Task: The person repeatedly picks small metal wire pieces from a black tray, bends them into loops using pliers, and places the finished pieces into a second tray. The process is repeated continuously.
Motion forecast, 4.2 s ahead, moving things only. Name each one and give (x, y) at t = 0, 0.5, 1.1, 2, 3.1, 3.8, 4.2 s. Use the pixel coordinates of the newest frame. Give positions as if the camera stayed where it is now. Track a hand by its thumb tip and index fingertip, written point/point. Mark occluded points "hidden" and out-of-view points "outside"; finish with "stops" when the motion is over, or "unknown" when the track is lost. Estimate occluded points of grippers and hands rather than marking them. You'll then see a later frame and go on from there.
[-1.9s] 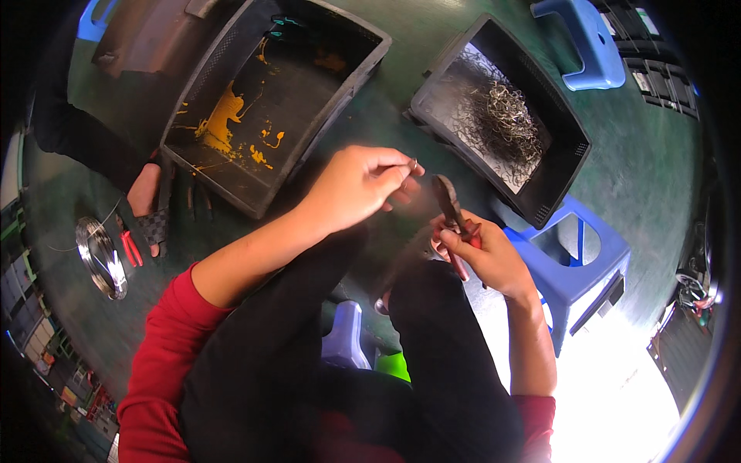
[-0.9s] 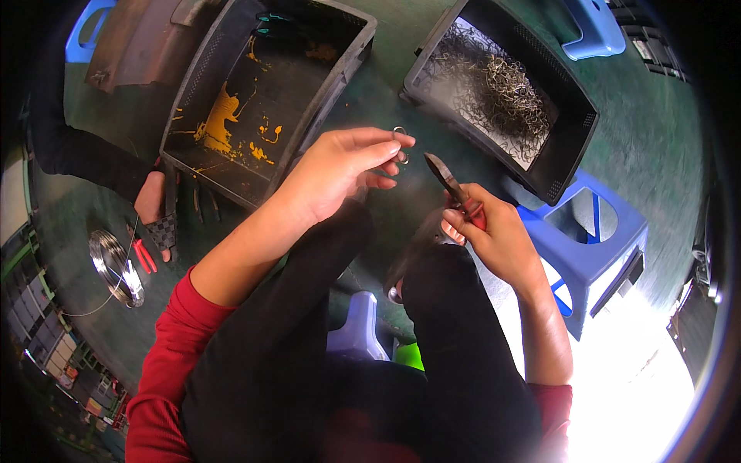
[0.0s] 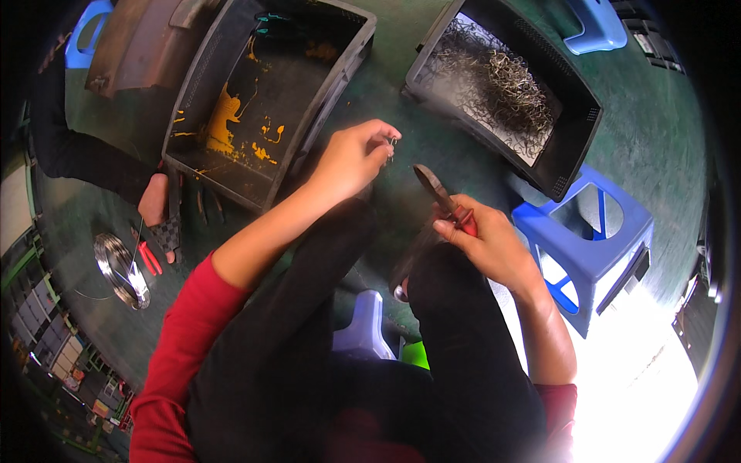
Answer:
red-handled pliers: (448, 206) (463, 199) (464, 200) (465, 205) (477, 213) (448, 192) (449, 193)
small bent wire hook: (390, 147) (371, 137) (371, 136) (415, 119) (428, 127) (411, 138) (425, 148)
left hand: (391, 150)/(395, 138) (350, 131)/(352, 127) (368, 129)/(363, 126) (388, 124)/(389, 119) (417, 124)/(414, 118) (395, 147)/(402, 135) (389, 154)/(389, 169)
right hand: (436, 222)/(443, 212) (452, 218)/(458, 211) (454, 219)/(460, 210) (453, 220)/(460, 214) (469, 230)/(469, 217) (438, 211)/(446, 187) (436, 213)/(448, 198)

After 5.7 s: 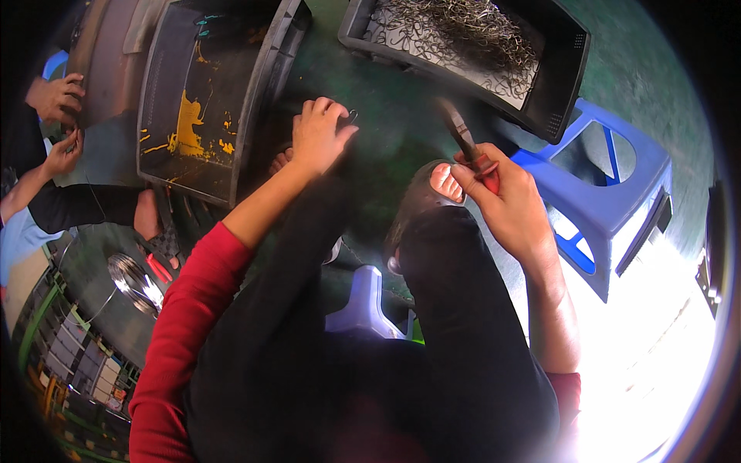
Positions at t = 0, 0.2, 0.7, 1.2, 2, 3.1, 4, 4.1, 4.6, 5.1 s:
red-handled pliers: (470, 152) (463, 154) (422, 166) (427, 166) (458, 160) (483, 149) (448, 155) (442, 156) (416, 144) (434, 146)
small bent wire hook: (353, 115) (356, 116) (172, 157) (230, 138) (296, 129) hidden hidden hidden hidden hidden
left hand: (348, 126)/(343, 117) (357, 120)/(351, 115) (350, 134)/(344, 132) (324, 113)/(341, 134) (359, 112)/(365, 170) (395, 7)/(376, 18) (284, 81)/(279, 79) (291, 75)/(284, 74) (251, 71)/(246, 65) (259, 82)/(260, 71)
right hand: (456, 166)/(465, 162) (449, 170)/(457, 165) (410, 188)/(421, 164) (413, 189)/(421, 171) (444, 177)/(449, 146) (461, 167)/(466, 152) (435, 173)/(437, 158) (430, 173)/(433, 157) (408, 170)/(406, 144) (425, 171)/(426, 145)

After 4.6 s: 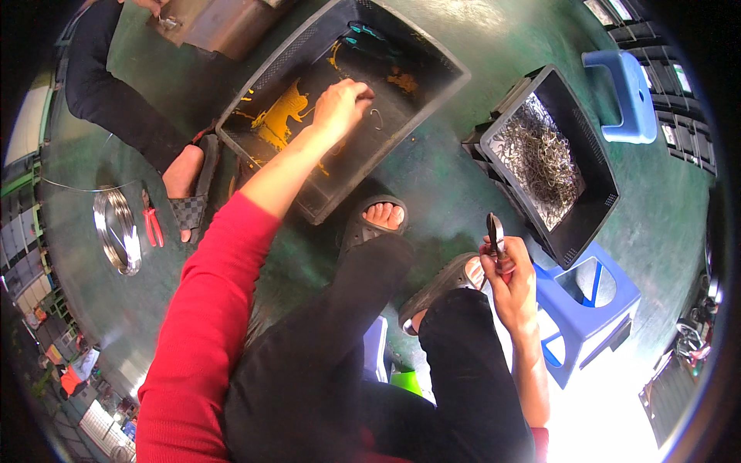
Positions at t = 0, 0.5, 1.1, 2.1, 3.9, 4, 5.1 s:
red-handled pliers: (497, 245) (504, 250) (498, 253) (492, 252) (503, 259) (503, 259) (498, 273)
small bent wire hook: (377, 118) (373, 113) (368, 108) (503, 214) (507, 232) (508, 232) (535, 225)
left hand: (370, 103)/(367, 94) (367, 115)/(372, 105) (361, 119)/(353, 115) (470, 206)/(485, 209) (486, 238)/(501, 234) (486, 238)/(501, 233) (492, 204)/(506, 192)
right hand: (483, 260)/(489, 243) (491, 265)/(500, 248) (487, 265)/(494, 248) (484, 272)/(482, 255) (493, 269)/(498, 263) (494, 269)/(499, 261) (477, 294)/(469, 280)

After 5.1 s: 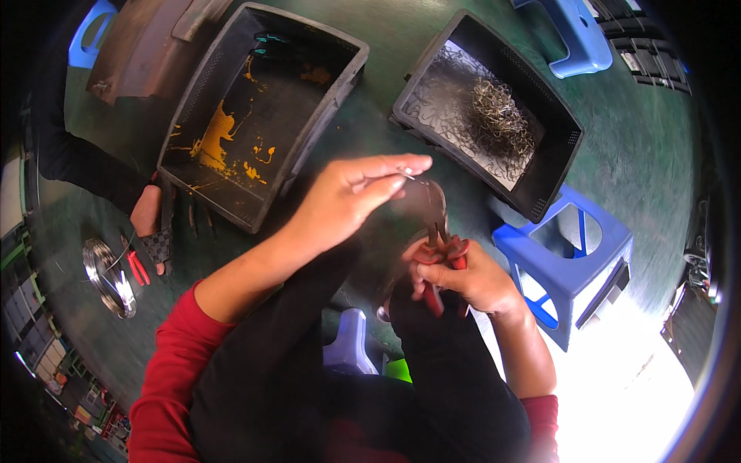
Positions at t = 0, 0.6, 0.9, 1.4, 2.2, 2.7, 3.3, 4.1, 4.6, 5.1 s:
red-handled pliers: (441, 243) (444, 234) (447, 235) (448, 229) (450, 216) (442, 218) (462, 195) (443, 209) stops
small bent wire hook: (415, 181) (414, 189) (414, 191) (421, 189) (418, 186) (396, 214) (391, 165) (397, 176) (407, 164) (412, 160)
left hand: (399, 171)/(420, 154) (401, 187)/(417, 190) (402, 190)/(418, 193) (408, 200)/(431, 192) (411, 192)/(430, 186) (414, 192)/(408, 208) (395, 144)/(399, 150) (402, 161)/(408, 156) (403, 164)/(422, 157) (412, 157)/(436, 156)
right hand: (420, 270)/(411, 256) (429, 259)/(424, 238) (429, 260)/(427, 242) (433, 246)/(438, 240) (444, 233)/(449, 221) (470, 208)/(471, 182) (490, 208)/(482, 163) (462, 234)/(456, 190) (444, 235)/(453, 206) (434, 231)/(444, 218)

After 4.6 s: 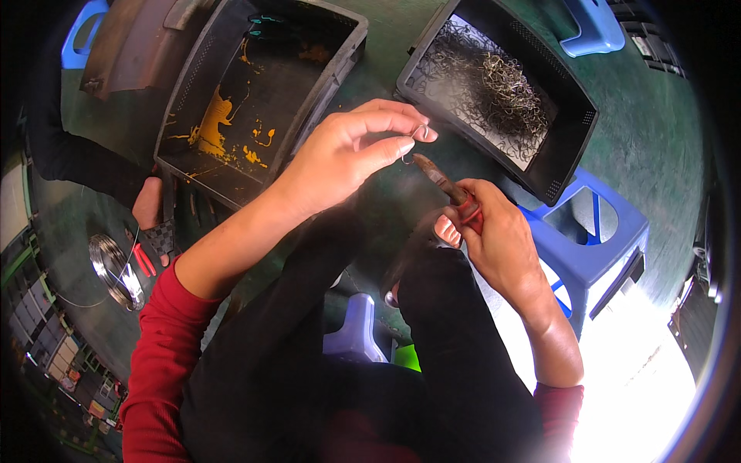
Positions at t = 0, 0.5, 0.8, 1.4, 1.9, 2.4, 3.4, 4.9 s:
red-handled pliers: (453, 193) (454, 196) (452, 197) (454, 192) (460, 194) (455, 201) (449, 224) (457, 212)
left hand: (408, 140)/(429, 134) (417, 132)/(443, 132) (420, 122)/(448, 123) (413, 132)/(425, 133) (415, 133)/(435, 133) (410, 138)/(439, 136) (406, 138)/(432, 127) (279, 72)/(274, 74)
right hand: (454, 218)/(464, 187) (443, 214)/(455, 200) (439, 216)/(447, 208) (450, 220)/(463, 194) (448, 208)/(466, 203) (437, 216)/(454, 225) (440, 235)/(428, 250) (441, 227)/(437, 229)

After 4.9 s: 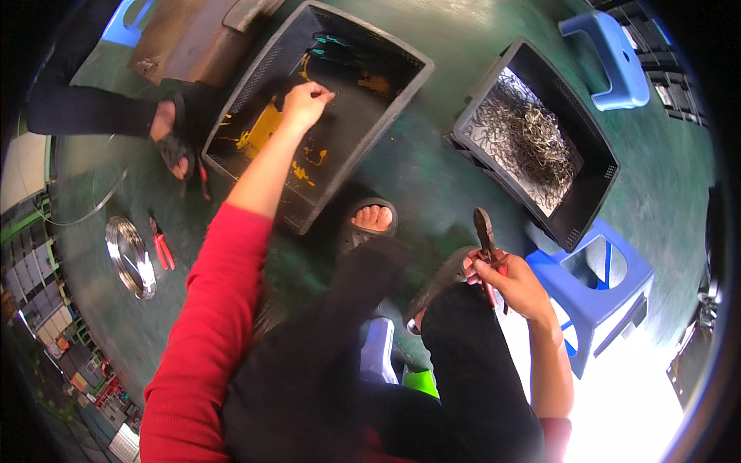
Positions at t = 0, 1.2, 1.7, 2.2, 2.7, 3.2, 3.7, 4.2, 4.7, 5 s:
red-handled pliers: (490, 251) (476, 254) (487, 256) (491, 252) (491, 243) (482, 264) (480, 269) (492, 247) stops
small bent wire hook: hidden (447, 212) (461, 217) (467, 213) (468, 206) (453, 182) (469, 193) (466, 207) stops
left hand: (336, 94)/(330, 95) (437, 206)/(456, 207) (444, 214)/(459, 218) (455, 217)/(467, 218) (457, 218)/(467, 218) (451, 183)/(461, 185) (458, 192)/(476, 188) (454, 198)/(463, 204) (457, 203)/(466, 208) (458, 206)/(470, 210)
right hand: (475, 264)/(469, 265) (465, 276)/(461, 276) (470, 272)/(474, 280) (470, 265)/(479, 272) (476, 253)/(488, 258) (472, 271)/(449, 281) (481, 269)/(442, 294) (483, 258)/(494, 251) (475, 267)/(476, 258) (474, 267)/(479, 265)

